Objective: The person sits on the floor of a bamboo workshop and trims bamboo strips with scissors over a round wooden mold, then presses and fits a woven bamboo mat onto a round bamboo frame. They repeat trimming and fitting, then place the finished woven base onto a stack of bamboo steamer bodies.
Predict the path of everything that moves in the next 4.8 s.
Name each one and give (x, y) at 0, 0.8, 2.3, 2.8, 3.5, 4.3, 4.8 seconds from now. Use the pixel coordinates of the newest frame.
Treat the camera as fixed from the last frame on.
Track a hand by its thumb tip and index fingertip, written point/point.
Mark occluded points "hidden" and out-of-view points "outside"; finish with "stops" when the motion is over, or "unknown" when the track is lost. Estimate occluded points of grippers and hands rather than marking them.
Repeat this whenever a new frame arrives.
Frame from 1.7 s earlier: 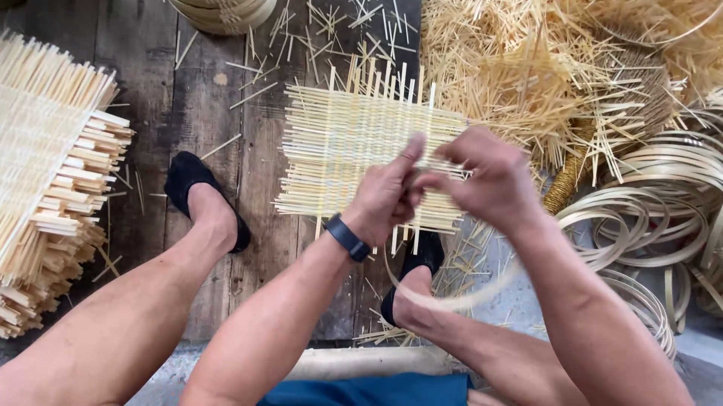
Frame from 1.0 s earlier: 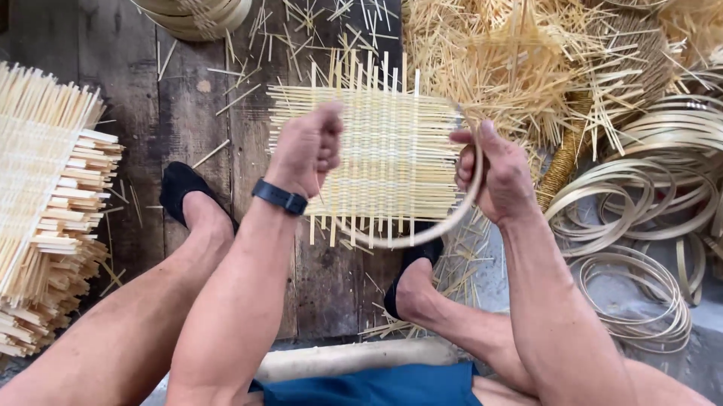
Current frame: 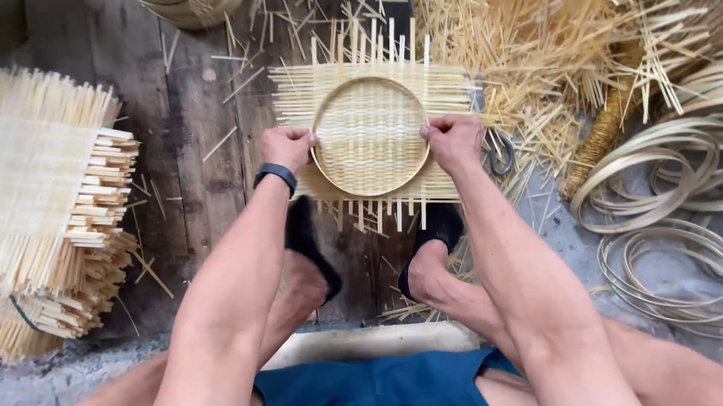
woven bamboo mat: (371, 133) (371, 133) (402, 30) (415, 101) (392, 88) (389, 111) (385, 115)
bamboo strip hoop: (371, 136) (372, 150) (395, 70) (395, 119) (377, 112) (380, 133) (380, 137)
round wooden mold: hidden hidden (382, 38) (396, 114) (377, 107) (380, 128) (380, 136)
metal scissors: hidden hidden (487, 128) (485, 145) (639, 48) (491, 211) (453, 155)
heap of bamboo offcuts: (514, 62) (514, 62) (514, 62) (514, 62) outside outside outside
left hand: (311, 142)/(311, 138) (317, 148)/(313, 143) (399, 87)/(396, 80) (349, 121)/(358, 91) (390, 146)/(382, 90) (398, 157)/(395, 104) (406, 166)/(393, 110)
right hand: (424, 131)/(430, 126) (426, 144)/(434, 141) (552, 157)/(550, 158) (483, 174)/(489, 165) (639, 63)/(674, 64) (477, 212)/(494, 218) (460, 171)/(475, 170)

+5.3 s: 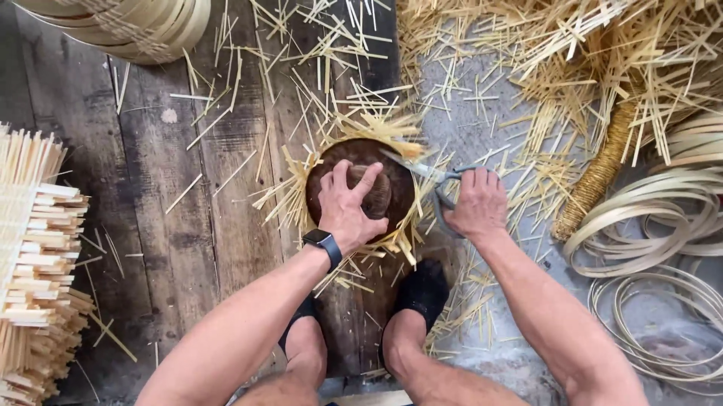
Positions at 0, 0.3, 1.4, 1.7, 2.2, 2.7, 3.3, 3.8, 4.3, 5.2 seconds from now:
woven bamboo mat: (359, 188) (359, 188) (354, 202) (355, 204) (362, 204) (355, 203) (349, 204) (349, 207) (353, 212) (353, 214)
bamboo strip hoop: (359, 192) (359, 192) (354, 204) (356, 206) (362, 209) (355, 208) (349, 207) (349, 209) (353, 214) (353, 216)
round wooden mold: (360, 189) (360, 190) (354, 202) (355, 204) (364, 208) (356, 207) (349, 204) (349, 207) (353, 212) (353, 215)
metal scissors: (436, 177) (441, 187) (436, 187) (427, 180) (428, 185) (433, 181) (428, 180) (428, 185) (415, 178) (418, 179)
left hand: (383, 224)/(379, 167) (376, 226)/(378, 165) (354, 237)/(381, 180) (344, 236)/(386, 189) (364, 250)/(390, 194) (362, 246)/(371, 180) (368, 235)/(357, 173) (364, 238)/(368, 182) (366, 246)/(383, 194) (343, 257)/(384, 237)
right hand: (444, 190)/(461, 183) (453, 197)/(460, 189) (453, 201)/(449, 175) (447, 188)/(454, 177) (438, 201)/(454, 186) (453, 191)/(459, 180) (445, 188)/(458, 184) (441, 198)/(449, 176) (436, 205)/(451, 176) (441, 198)/(447, 176)

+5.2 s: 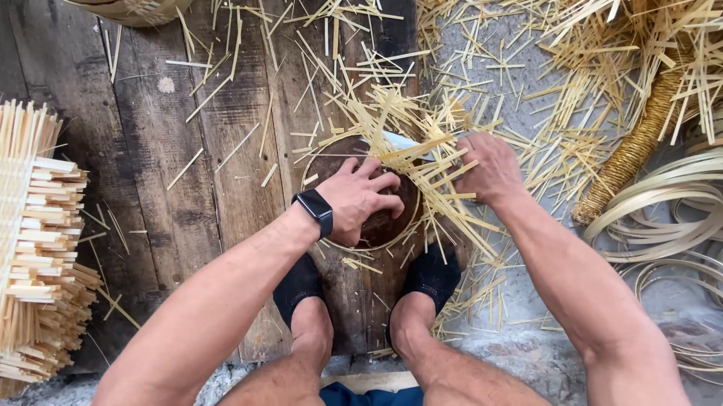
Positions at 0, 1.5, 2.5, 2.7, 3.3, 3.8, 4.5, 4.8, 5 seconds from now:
woven bamboo mat: (361, 189) (369, 188) (374, 196) (380, 190) (377, 164) (367, 181) (359, 150) outside hidden
bamboo strip hoop: (361, 192) (369, 188) (374, 196) (380, 190) (377, 164) (367, 181) (359, 150) outside hidden
round wooden mold: (361, 191) (369, 189) (374, 195) (380, 184) (384, 168) (402, 205) (480, 192) (485, 197) (478, 199)
metal scissors: (432, 153) (554, 143) stops
left hand: (350, 234)/(393, 215) (377, 126)/(369, 121) (323, 182)/(318, 179) (326, 189)/(325, 188) (337, 201)/(338, 182) (329, 165)/(340, 159) (303, 204)/(320, 190) outside outside
right hand: (455, 174)/(463, 151) (454, 169)/(462, 161) (427, 210)/(422, 212) (432, 212)/(425, 211) (427, 206)/(441, 190) (404, 235)/(431, 182) (507, 227)/(517, 175) (514, 223)/(524, 173) (508, 226)/(517, 176)

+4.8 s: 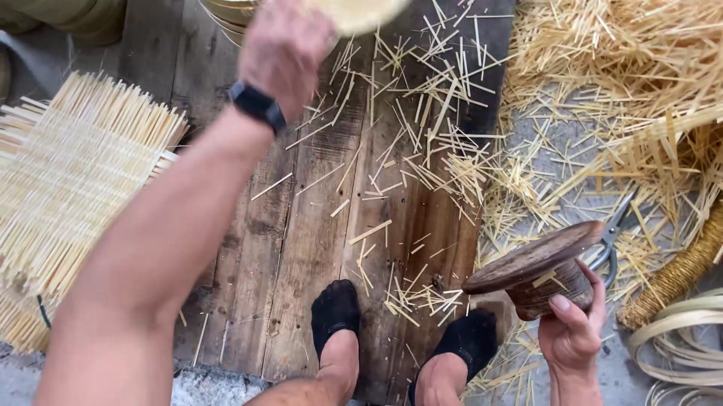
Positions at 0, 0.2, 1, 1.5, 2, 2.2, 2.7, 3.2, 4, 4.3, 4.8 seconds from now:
round wooden mold: (539, 271) (532, 272) (477, 258) (439, 222) (432, 216) (431, 220) hidden hidden hidden hidden hidden
woven bamboo mat: (73, 180) (73, 180) (73, 180) (73, 180) (93, 174) outside (434, 216) (432, 225) (448, 230) stops
bamboo strip hoop: hidden hidden hidden hidden hidden hidden hidden hidden outside outside (694, 337)
left hand: (311, 19)/(319, 18) outside (403, 196)/(394, 182) (203, 174)/(212, 151) (57, 176)/(61, 173) outside (399, 333)/(422, 299) (392, 257)/(397, 213) (402, 286)/(446, 240) (393, 284)/(419, 226) (163, 301)/(149, 234)
right hand: (563, 301)/(576, 259) (557, 303)/(569, 260) (518, 291)/(511, 235) (479, 253)/(467, 254) (474, 266)/(461, 271) (509, 264)/(497, 262) (492, 266)/(494, 242) (487, 261)/(487, 240) (649, 334)/(652, 336) (675, 361)/(689, 362) (650, 378)/(689, 359)

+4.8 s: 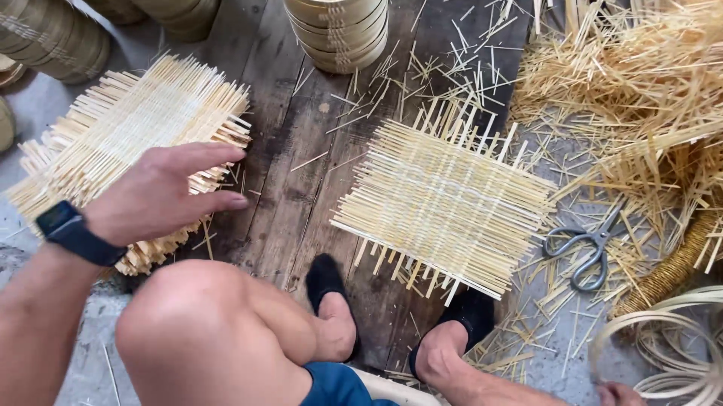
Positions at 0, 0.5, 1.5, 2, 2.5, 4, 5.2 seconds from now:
bamboo strip hoop: (655, 355) (681, 337) (617, 281) (566, 336) (498, 341) (436, 212) (435, 217)
left hand: (241, 203)/(239, 154) (388, 246)/(410, 205) (516, 204)/(542, 224) (554, 227)/(565, 249) (490, 184)/(482, 258) (391, 188)/(391, 179) (387, 202)/(386, 197)
right hand: (622, 397)/(653, 377) (680, 365)/(691, 378) outside (579, 257)/(587, 236) (475, 270)/(480, 249) (484, 228)/(491, 222) (487, 233)/(490, 229)

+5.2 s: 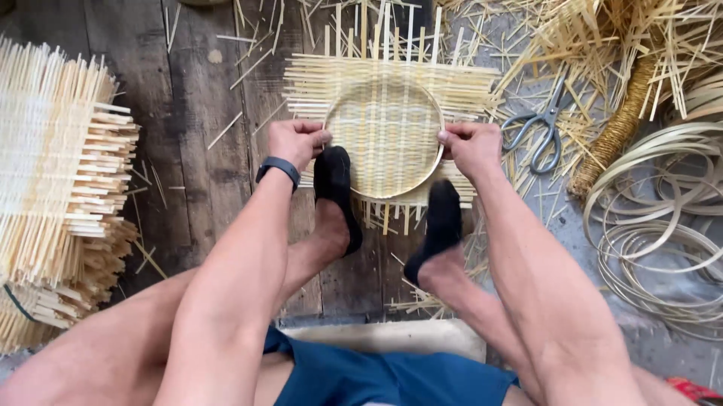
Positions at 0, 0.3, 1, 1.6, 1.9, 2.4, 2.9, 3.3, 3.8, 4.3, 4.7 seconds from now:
round wooden mold: hidden hidden hidden hidden hidden (387, 148) (399, 145) (415, 139) (424, 142) (417, 156) (413, 144)
metal scissors: (540, 127) (540, 127) (540, 127) (540, 127) (540, 127) (511, 142) (527, 177) (473, 151) (472, 148) (467, 149) (476, 148)
woven bamboo mat: (384, 130) (384, 130) (394, 121) (392, 128) (426, 69) (404, 142) (412, 136) (428, 132) (439, 133) (431, 148) (420, 138)
bamboo strip hoop: (384, 139) (385, 138) (391, 147) (391, 143) (425, 100) (387, 150) (399, 147) (415, 141) (424, 144) (417, 158) (413, 147)
left hand: (328, 137)/(325, 131) (331, 131)/(328, 127) (401, 82)/(401, 84) (396, 106)/(383, 86) (428, 117)/(418, 94) (422, 164)/(379, 114) (409, 171)/(424, 120) (427, 169)/(417, 108) (433, 168)/(423, 96) (424, 136)/(359, 94) (420, 171)/(408, 107)
right hand: (442, 139)/(445, 134) (442, 137)/(446, 131) (393, 133)/(392, 108) (488, 45)/(473, 49) (588, 152)/(586, 158) (499, 150)/(541, 145) (505, 184)/(511, 183) (470, 172)/(490, 156) (491, 160)/(497, 155) (470, 157)/(493, 134) (478, 167)/(494, 154)

